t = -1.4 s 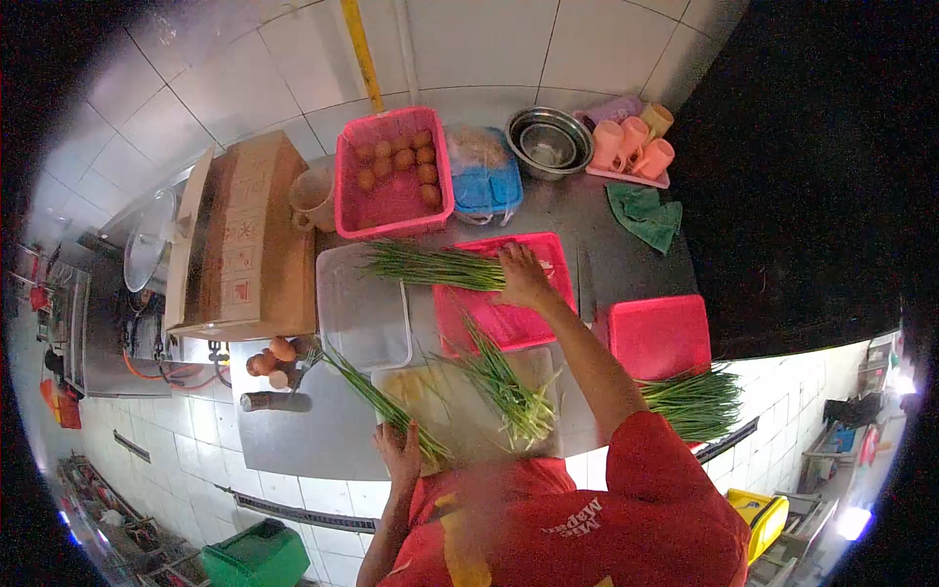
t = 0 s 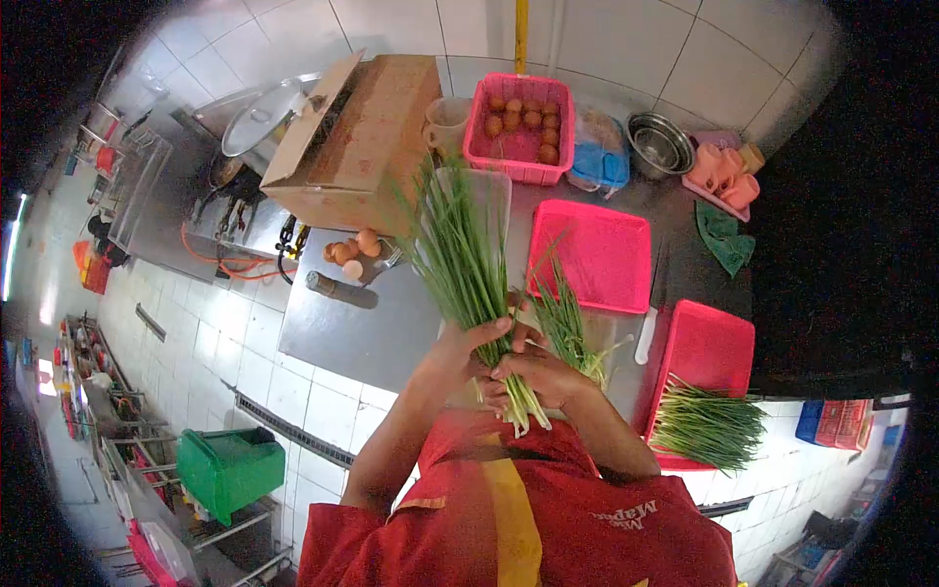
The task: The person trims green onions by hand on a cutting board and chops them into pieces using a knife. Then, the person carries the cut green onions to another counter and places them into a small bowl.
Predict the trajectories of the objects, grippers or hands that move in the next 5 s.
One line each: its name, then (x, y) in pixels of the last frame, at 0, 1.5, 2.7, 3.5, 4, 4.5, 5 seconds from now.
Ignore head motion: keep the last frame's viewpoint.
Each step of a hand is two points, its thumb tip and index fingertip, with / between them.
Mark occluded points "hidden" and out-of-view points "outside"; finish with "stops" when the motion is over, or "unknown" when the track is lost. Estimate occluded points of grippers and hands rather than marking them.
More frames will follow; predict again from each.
large bunch of green onions: (477, 301) (426, 309) (394, 320) (451, 307) (437, 313) (403, 312) (405, 315)
left hand: (508, 317)/(523, 302) (484, 357)/(477, 326) (460, 373)/(444, 365) (485, 329)/(490, 313) (471, 319)/(468, 318) (443, 304)/(437, 318) (436, 304)/(436, 316)
right hand: (489, 372)/(491, 376) (486, 388)/(512, 352) (496, 388)/(507, 356) (480, 384)/(482, 384) (467, 386)/(471, 387) (472, 372)/(475, 353) (474, 386)/(470, 374)

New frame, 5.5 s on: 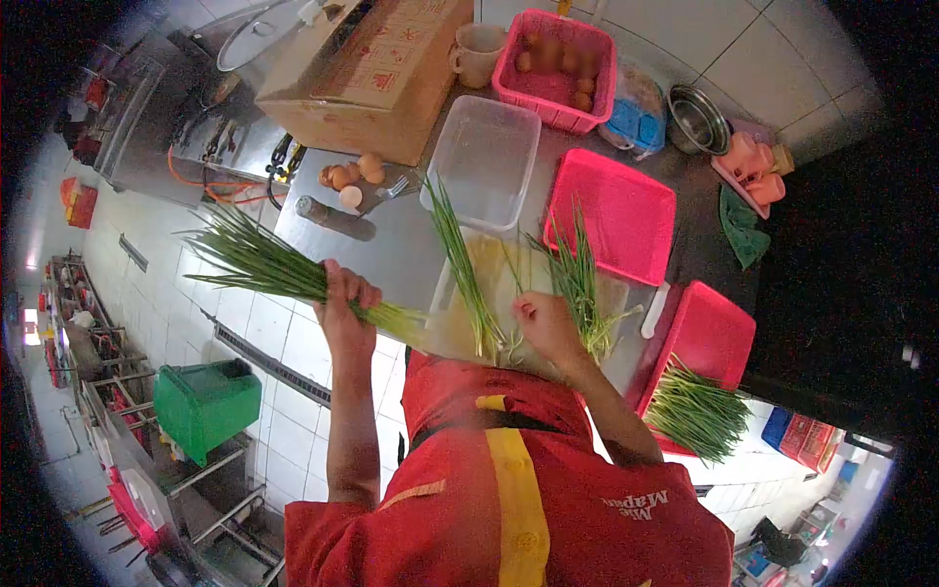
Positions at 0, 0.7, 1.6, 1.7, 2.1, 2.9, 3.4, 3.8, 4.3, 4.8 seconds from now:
large bunch of green onions: (308, 280) (361, 291) (383, 290) (384, 290) (380, 290) (359, 291) (331, 297) (366, 292) stops
left hand: (329, 263)/(338, 270) (377, 281)/(391, 290) (414, 283)/(416, 284) (415, 284)/(416, 284) (408, 282)/(405, 278) (383, 282)/(385, 282) (360, 286)/(363, 290) (378, 274)/(392, 285) (367, 278)/(401, 290) (369, 286)/(400, 283)
right hand: (513, 306)/(519, 306) (493, 315)/(492, 315) (453, 336)/(459, 332) (451, 334)/(456, 328) (462, 322)/(465, 313) (460, 331)/(463, 323) (481, 312)/(488, 309) (475, 320)/(479, 315) (441, 345)/(439, 332) (443, 347)/(442, 334)

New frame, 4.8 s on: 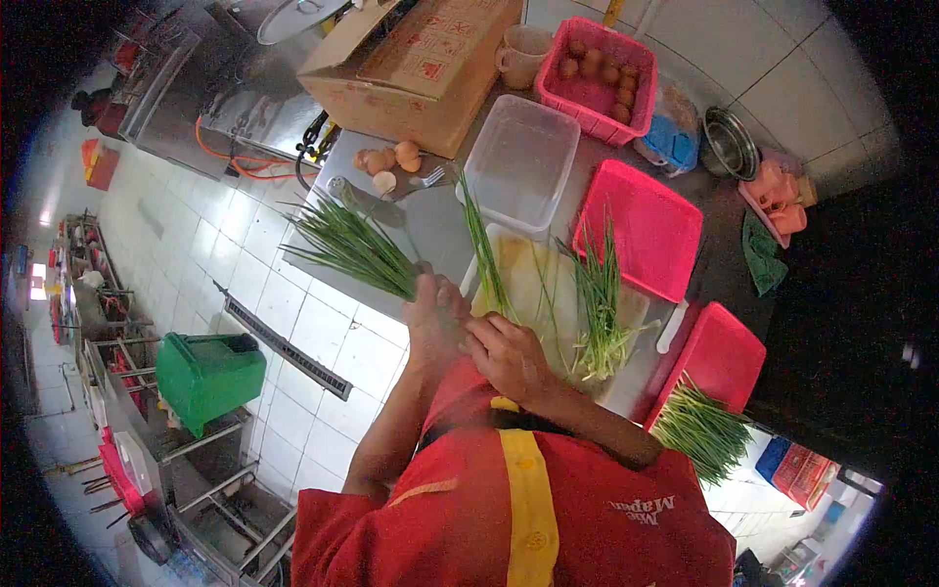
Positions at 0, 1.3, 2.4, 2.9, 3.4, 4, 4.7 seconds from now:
large bunch of green onions: (403, 279) (413, 271) (381, 273) (382, 276) (411, 271) (415, 271) (404, 272)
left hand: (402, 272)/(432, 272) (423, 261)/(442, 266) (404, 262)/(409, 277) (405, 266)/(408, 273) (425, 259)/(439, 273) (437, 260)/(443, 280) (442, 262)/(431, 278)
right hand: (469, 340)/(468, 328) (487, 340)/(482, 328) (510, 299)/(514, 296) (506, 311)/(514, 312) (515, 311)/(511, 309) (468, 334)/(471, 325) (468, 343)/(468, 329)

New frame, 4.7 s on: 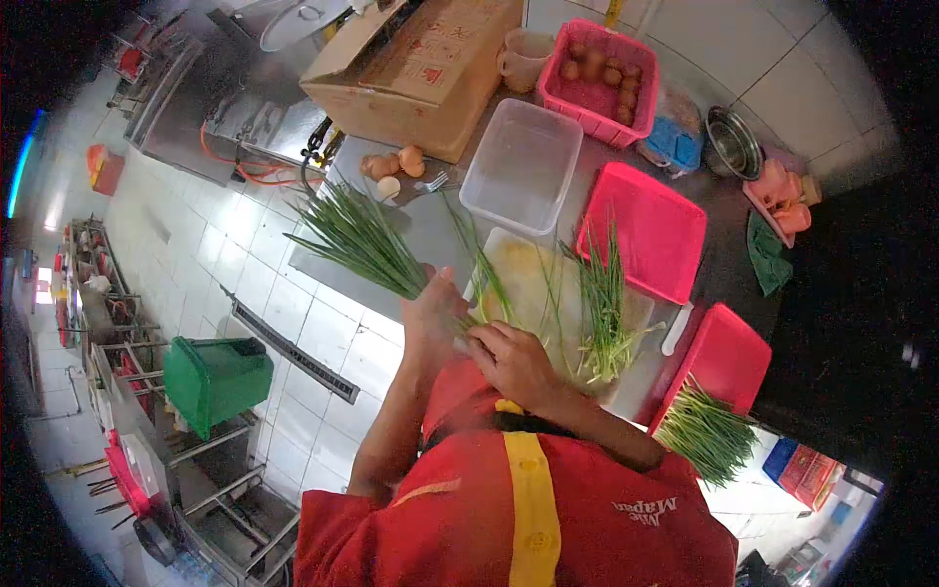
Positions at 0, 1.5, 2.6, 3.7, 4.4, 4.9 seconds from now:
large bunch of green onions: (408, 277) (397, 283) (370, 282) (412, 281) (368, 284) (397, 277)
left hand: (446, 267)/(434, 282) (420, 269)/(423, 284) (402, 268)/(398, 283) (443, 274)/(442, 286) (404, 276)/(396, 281) (401, 269)/(423, 276)
right hand: (472, 347)/(472, 333) (520, 309)/(523, 306) (512, 314)/(520, 311) (475, 339)/(477, 331) (485, 325)/(499, 321) (472, 343)/(477, 334)

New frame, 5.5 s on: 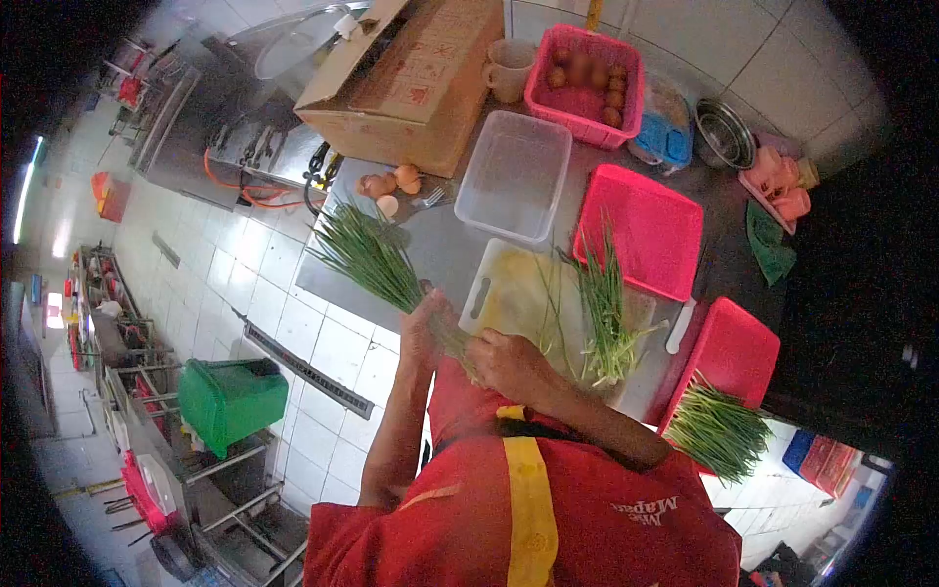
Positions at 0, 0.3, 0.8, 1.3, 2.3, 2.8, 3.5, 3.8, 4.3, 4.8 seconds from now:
large bunch of green onions: (406, 293) (401, 298) (382, 299) (392, 300) (409, 285) (419, 285) (414, 285) (402, 299) (411, 285) (420, 285)
few stray green onion leaves: (553, 304) (553, 304) (556, 300) (553, 327) (530, 288) (512, 283) (530, 274) (520, 213) (514, 190) (514, 190)
left hand: (435, 291)/(431, 291) (425, 289)/(423, 304) (404, 287)/(398, 293) (415, 291)/(407, 295) (446, 290)/(438, 294) (451, 289)/(443, 295) (443, 290)/(441, 289) (419, 288)/(420, 299) (424, 277)/(427, 290) (436, 282)/(439, 285)
right hand: (475, 368)/(479, 360) (479, 355)/(484, 347) (542, 322)/(553, 319) (539, 336)/(547, 329) (524, 292)/(512, 293) (510, 294)/(500, 303) (526, 275)/(519, 285) (528, 196)/(517, 195) (655, 333)/(659, 333) (590, 323)/(643, 307)

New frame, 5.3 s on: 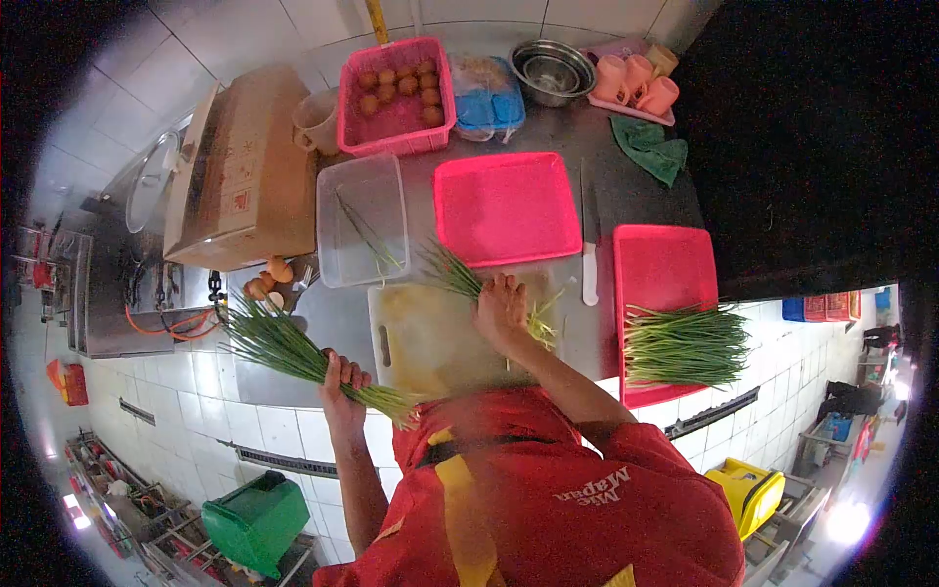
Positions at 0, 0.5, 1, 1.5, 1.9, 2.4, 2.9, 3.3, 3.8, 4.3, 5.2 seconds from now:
large bunch of green onions: (318, 365) (314, 371) (311, 375) (309, 377) (306, 380) (304, 383) (312, 379) (308, 374) (315, 370) (313, 375) (292, 392)
loose bunch of green onions with pale ends: (491, 298) (525, 279) (513, 286) (508, 289) (507, 289) (522, 281) (654, 249) (679, 254) (670, 255) stops
small pale green onion scrap: hidden hidden hidden hidden hidden hidden (552, 301) (552, 301) (552, 301) (543, 303) (368, 189)
left hand: (329, 355)/(334, 357) (327, 360)/(329, 361) (322, 361)/(327, 368) (318, 364)/(323, 369) (318, 368)/(322, 370) (318, 369)/(322, 370) (320, 370)/(325, 370) (318, 365)/(324, 367) (325, 357)/(329, 359) (322, 365)/(326, 366) (306, 378)/(308, 379)
right hand: (476, 304)/(494, 285) (516, 276)/(509, 274) (508, 276)/(503, 281) (506, 275)/(501, 280) (512, 270)/(507, 275) (520, 261)/(516, 264) (658, 219)/(654, 226) (698, 236)/(688, 240) (614, 274)/(611, 257) (558, 304)/(554, 293) (364, 204)/(358, 201)

